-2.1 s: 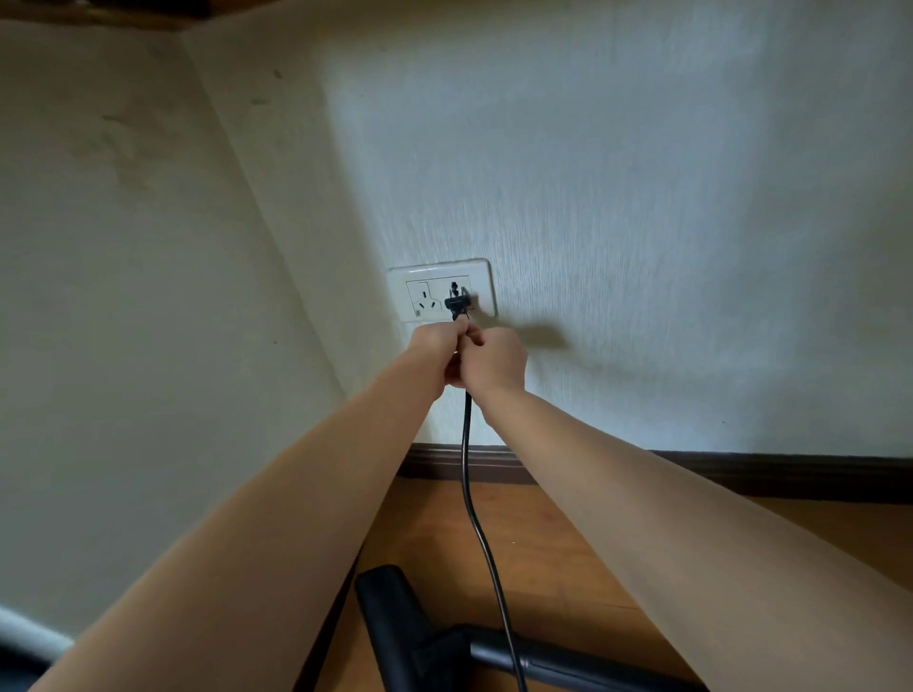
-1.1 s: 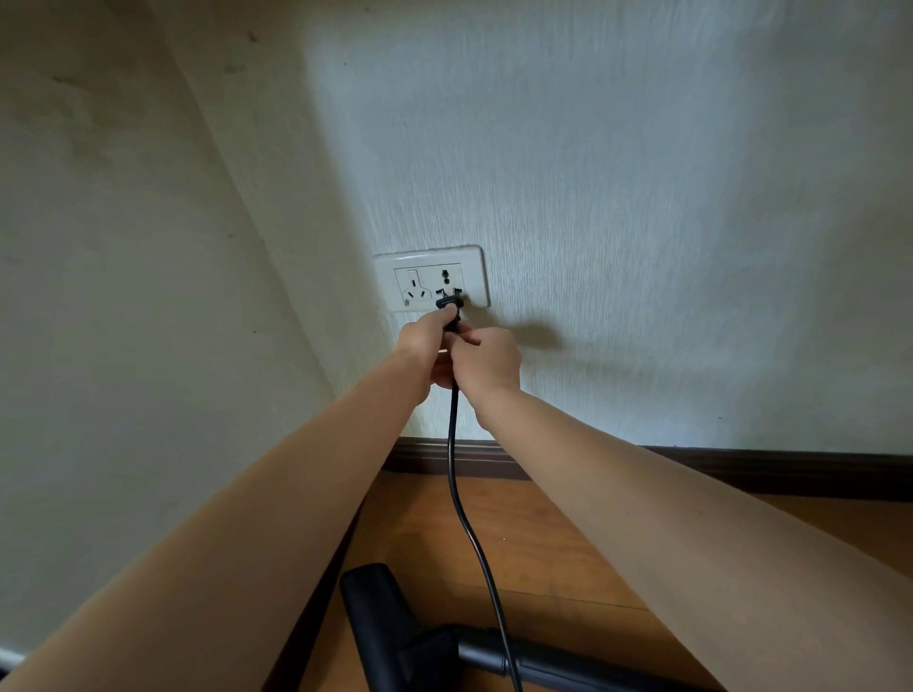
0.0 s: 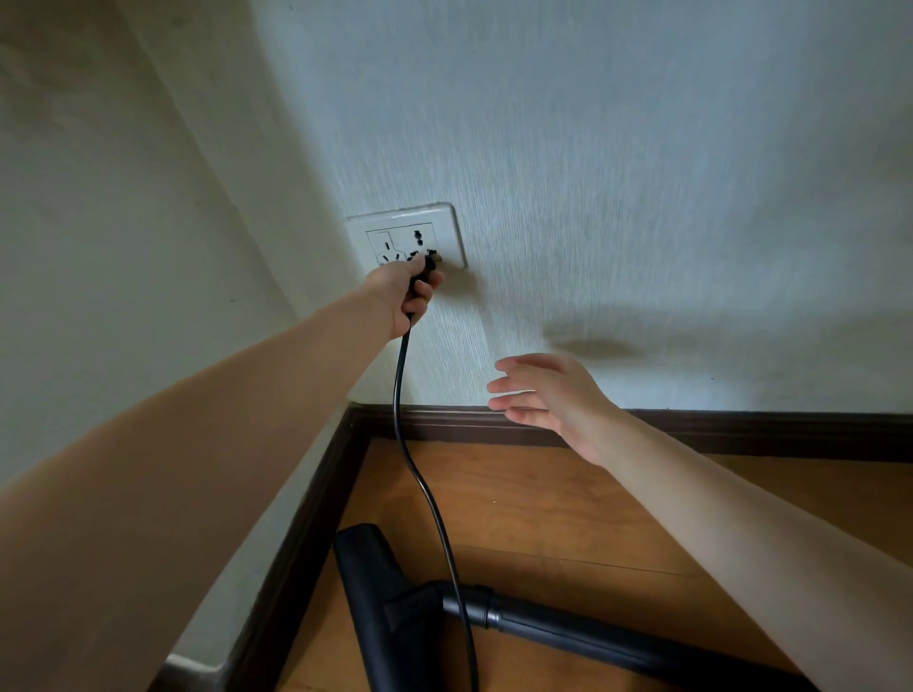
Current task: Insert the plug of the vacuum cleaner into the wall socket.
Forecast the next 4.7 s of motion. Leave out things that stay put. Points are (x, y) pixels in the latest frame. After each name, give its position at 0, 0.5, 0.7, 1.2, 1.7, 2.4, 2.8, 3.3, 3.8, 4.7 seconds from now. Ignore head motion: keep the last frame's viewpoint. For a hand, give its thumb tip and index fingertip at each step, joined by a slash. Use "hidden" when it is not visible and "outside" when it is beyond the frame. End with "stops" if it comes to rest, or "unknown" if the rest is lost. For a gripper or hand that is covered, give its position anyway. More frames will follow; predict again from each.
left hand: (423, 265)/(431, 273) (429, 263)/(429, 268) (429, 262)/(429, 268) (431, 262)/(432, 267) (432, 262)/(430, 261) (430, 265)/(431, 258) (426, 263)/(425, 264) (428, 269)/(430, 286) (412, 266)/(416, 278) (406, 272)/(410, 284)
right hand: (500, 365)/(493, 366) (511, 367)/(502, 362) (518, 376)/(509, 370) (513, 400)/(505, 387) (528, 409)/(521, 397) (548, 426)/(539, 415) (551, 445)/(543, 432) (563, 436)/(553, 426) (559, 447)/(548, 436) (586, 471)/(574, 459)

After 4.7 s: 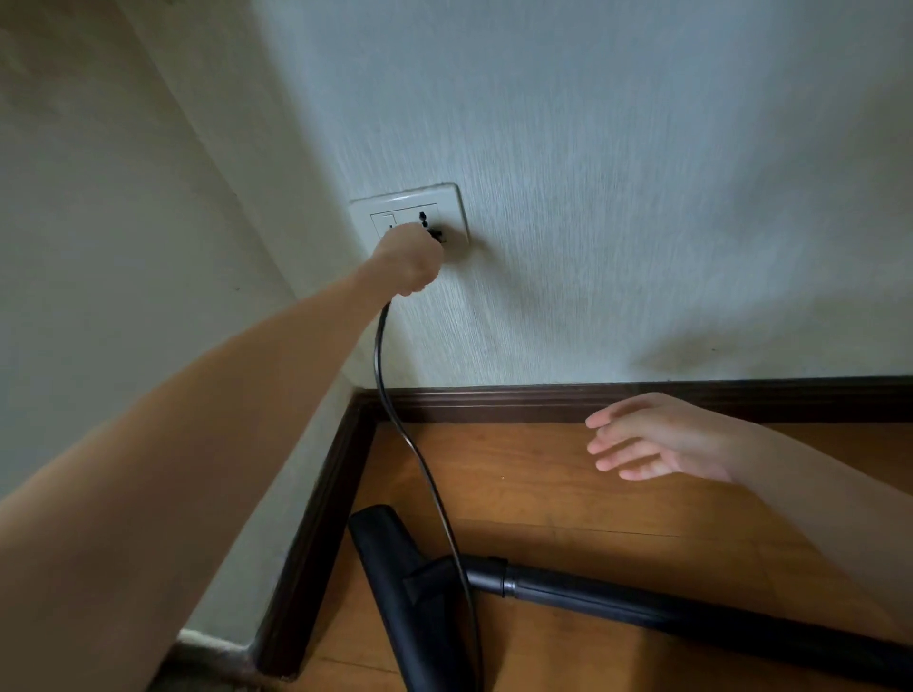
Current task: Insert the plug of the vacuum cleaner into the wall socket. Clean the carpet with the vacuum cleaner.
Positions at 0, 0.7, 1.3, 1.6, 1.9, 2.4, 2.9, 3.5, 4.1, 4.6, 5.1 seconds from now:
black vacuum wand with floor nozzle: (699, 621) (699, 621) (699, 621) (699, 621) (699, 621) (699, 621) (699, 621) (699, 621) (745, 617) (852, 636) outside
left hand: (412, 254)/(418, 265) (418, 252)/(430, 266) (427, 260)/(414, 276) (373, 362)/(384, 354) (411, 463)/(439, 456) (427, 616)/(462, 599) outside (754, 621)/(778, 640) (725, 629)/(737, 625) (771, 619)/(752, 641) outside
right hand: (598, 442)/(585, 431) (610, 449)/(595, 438) (590, 420)/(578, 407) (639, 423)/(617, 411) (671, 413)/(645, 410) (640, 462)/(614, 455) (684, 603)/(647, 577) (818, 668)/(748, 583) outside/(861, 630) outside outside

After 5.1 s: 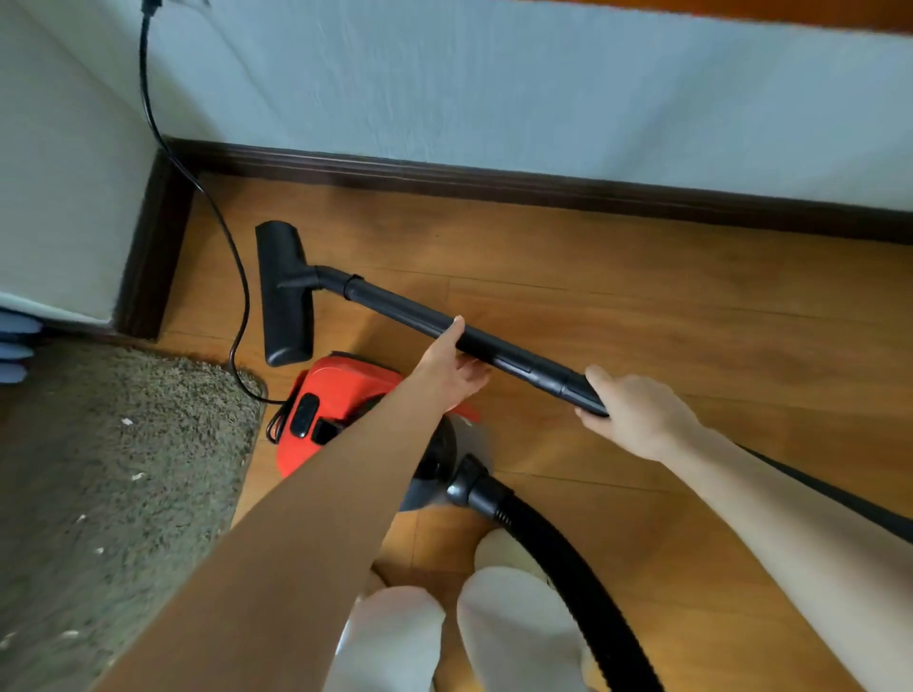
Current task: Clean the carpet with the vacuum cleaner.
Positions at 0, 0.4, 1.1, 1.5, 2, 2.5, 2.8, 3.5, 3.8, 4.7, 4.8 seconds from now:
black vacuum wand with floor nozzle: (521, 364) (543, 398) (212, 521) outside outside outside outside outside outside outside outside
left hand: (469, 318)/(476, 342) (510, 338)/(515, 357) (246, 495)/(238, 523) outside outside outside outside outside outside outside outside
right hand: (575, 407)/(590, 390) (602, 445)/(616, 416) (353, 613)/(334, 537) outside outside outside outside outside outside outside outside

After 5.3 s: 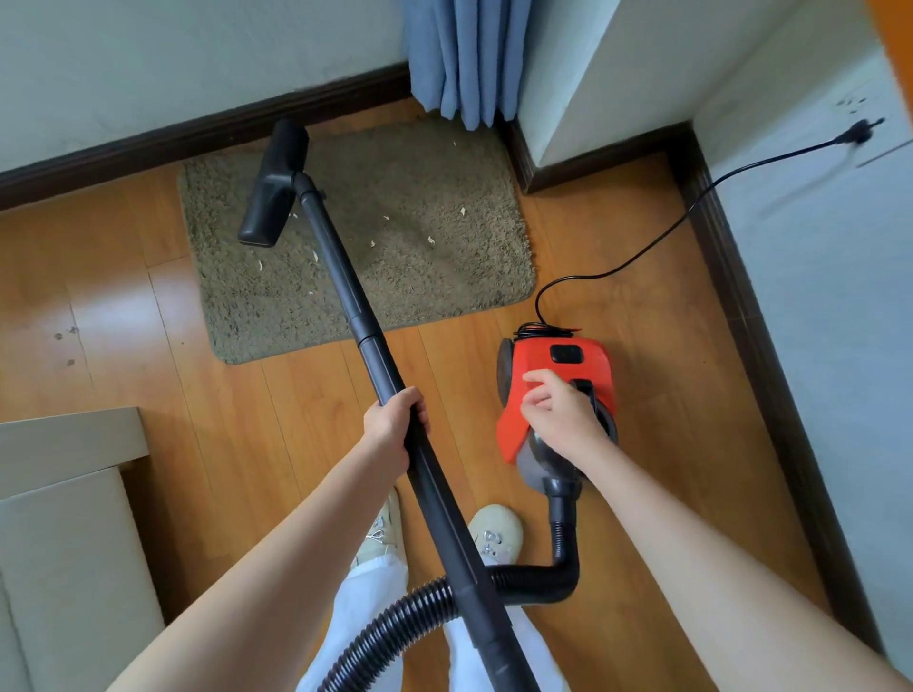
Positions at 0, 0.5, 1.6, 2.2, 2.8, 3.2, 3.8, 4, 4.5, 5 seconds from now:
black vacuum wand with floor nozzle: (385, 374) (411, 367) (419, 378) (412, 382) (392, 371) (358, 376) (336, 364) (323, 358) (327, 355) (337, 360)
left hand: (425, 405)/(415, 403) (448, 397)/(441, 398) (455, 409)/(445, 408) (449, 415)/(438, 414) (431, 407)/(425, 405) (407, 409)/(396, 408) (384, 380)/(380, 391) (369, 375)/(364, 386) (382, 388)/(370, 393) (392, 404)/(375, 398)
right hand: (523, 402)/(520, 376) (558, 385)/(564, 348) (543, 397)/(559, 352) (547, 396)/(559, 353) (442, 415)/(430, 431) (394, 562)/(408, 522) (391, 517)/(407, 517) (383, 502)/(398, 496) (390, 484)/(406, 471) (398, 491)/(411, 476)

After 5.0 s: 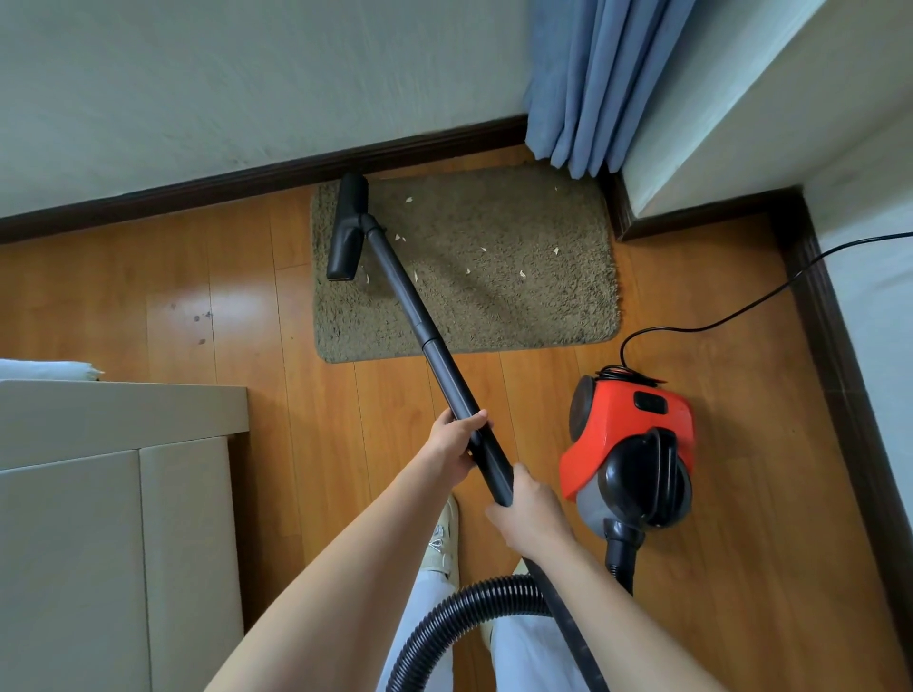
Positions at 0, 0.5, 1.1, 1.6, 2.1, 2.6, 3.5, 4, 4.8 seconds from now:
black vacuum wand with floor nozzle: (447, 372) (450, 390) (474, 387) (513, 382) (493, 374) (473, 359) (556, 360) (502, 352) (487, 337)
left hand: (490, 419)/(469, 412) (498, 435)/(486, 430) (516, 431)/(508, 426) (554, 430)/(545, 423) (534, 420)/(526, 415) (511, 398)/(504, 394) (593, 408)/(584, 403) (539, 398)/(533, 392) (522, 377)/(516, 374)
right hand: (490, 500)/(502, 488) (508, 513)/(516, 497) (527, 505)/(537, 491) (565, 505)/(575, 489) (546, 494)/(556, 479) (525, 467)/(534, 452) (594, 485)/(613, 464) (549, 469)/(560, 452) (526, 445)/(539, 429)

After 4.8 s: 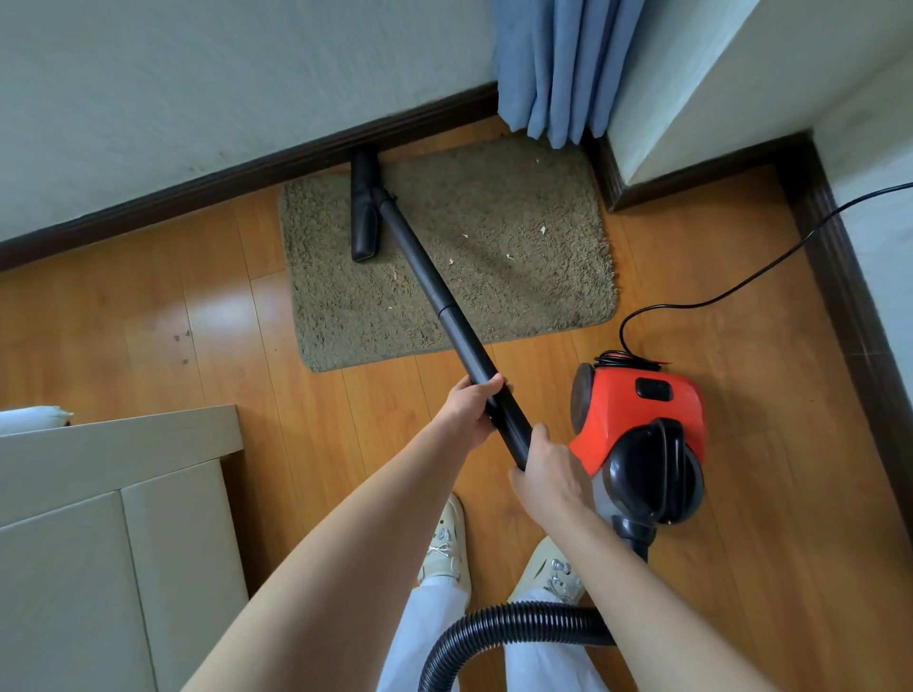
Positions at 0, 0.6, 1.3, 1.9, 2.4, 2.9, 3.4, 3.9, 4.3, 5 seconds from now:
black vacuum wand with floor nozzle: (465, 342) (505, 343) (475, 346) (446, 363) (492, 374) (521, 372) (439, 410) (410, 396) (398, 392) (361, 390)
left hand: (507, 384)/(501, 378) (546, 391)/(540, 387) (513, 394)/(510, 389) (480, 413)/(473, 405) (528, 428)/(518, 417) (555, 432)/(538, 417) (477, 464)/(471, 454) (438, 452)/(434, 440) (418, 444)/(414, 432) (376, 445)/(373, 433)
right hand: (515, 459)/(529, 440) (549, 468)/(566, 448) (525, 466)/(537, 450) (480, 482)/(498, 461) (525, 501)/(542, 484) (551, 512)/(564, 498) (475, 545)/(496, 515) (423, 530)/(438, 523) (395, 524)/(409, 518) (343, 519)/(356, 517)

